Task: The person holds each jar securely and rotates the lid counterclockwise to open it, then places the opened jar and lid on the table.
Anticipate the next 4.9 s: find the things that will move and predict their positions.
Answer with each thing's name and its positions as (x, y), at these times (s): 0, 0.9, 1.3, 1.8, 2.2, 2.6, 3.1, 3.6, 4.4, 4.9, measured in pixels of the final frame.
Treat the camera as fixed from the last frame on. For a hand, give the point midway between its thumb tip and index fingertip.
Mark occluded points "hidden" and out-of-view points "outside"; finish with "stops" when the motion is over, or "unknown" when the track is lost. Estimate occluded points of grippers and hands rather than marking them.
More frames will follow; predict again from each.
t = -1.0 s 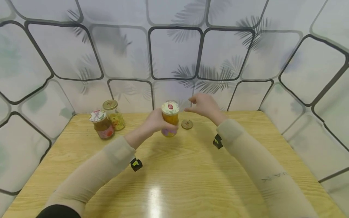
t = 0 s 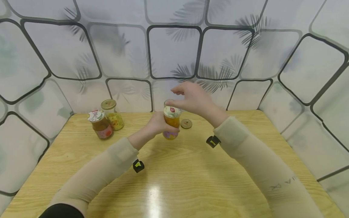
right hand: (169, 97) (164, 110) (165, 112) (166, 112) (167, 116) (168, 116) (170, 113) stops

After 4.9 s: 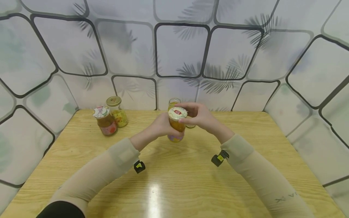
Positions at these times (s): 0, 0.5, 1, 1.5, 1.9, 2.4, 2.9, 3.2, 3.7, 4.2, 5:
white lid with red logo: (178, 113) (178, 110) (184, 106) (189, 107) (193, 110) (197, 114) (197, 120) (197, 123) (196, 126) (194, 131) (192, 134)
right hand: (177, 113) (178, 110) (183, 107) (188, 107) (192, 109) (196, 114) (196, 119) (195, 122) (195, 126) (193, 130) (190, 133)

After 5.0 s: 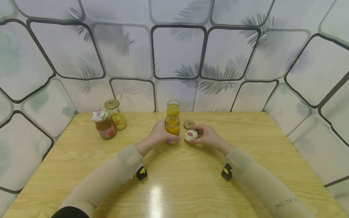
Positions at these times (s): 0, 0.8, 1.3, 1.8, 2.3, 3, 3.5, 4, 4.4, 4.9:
left hand: (178, 131) (178, 131) (178, 132) (178, 131) (178, 131) (178, 132) (178, 131) (178, 130) (177, 128) (173, 125)

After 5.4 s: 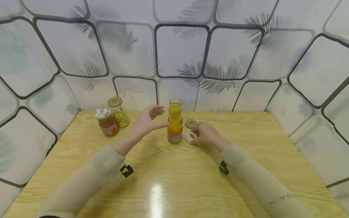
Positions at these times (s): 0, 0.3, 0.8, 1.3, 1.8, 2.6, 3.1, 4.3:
left hand: (166, 115) (152, 103) (128, 92) (109, 93) (104, 102) (110, 116) (111, 117) (113, 123)

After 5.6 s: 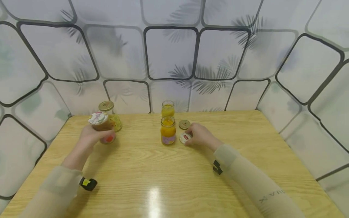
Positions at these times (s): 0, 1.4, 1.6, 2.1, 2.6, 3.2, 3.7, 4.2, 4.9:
brown jar with pink label: (104, 128) (145, 136) (150, 139) (160, 142) (164, 143) (167, 144) (169, 145) stops
white lid with colorful fruit pattern: (98, 118) (142, 125) (148, 128) (159, 132) (164, 133) (168, 134) (169, 134) stops
left hand: (110, 128) (153, 136) (158, 139) (168, 144) (171, 146) (174, 146) (175, 147) stops
right hand: (185, 139) (185, 139) (185, 139) (185, 139) (184, 138) (185, 129) (183, 119) (173, 123) (167, 137)

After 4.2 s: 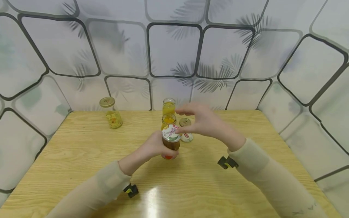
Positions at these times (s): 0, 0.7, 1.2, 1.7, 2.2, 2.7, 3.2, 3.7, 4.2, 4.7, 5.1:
white lid with colorful fruit pattern: (171, 133) (173, 134) (172, 134) (173, 135) (174, 138) (173, 133) (173, 133) (172, 132) (174, 128) (176, 127) (180, 125)
right hand: (175, 122) (169, 135) (168, 136) (169, 137) (171, 139) (171, 135) (172, 134) (172, 133) (175, 129) (177, 128) (180, 126)

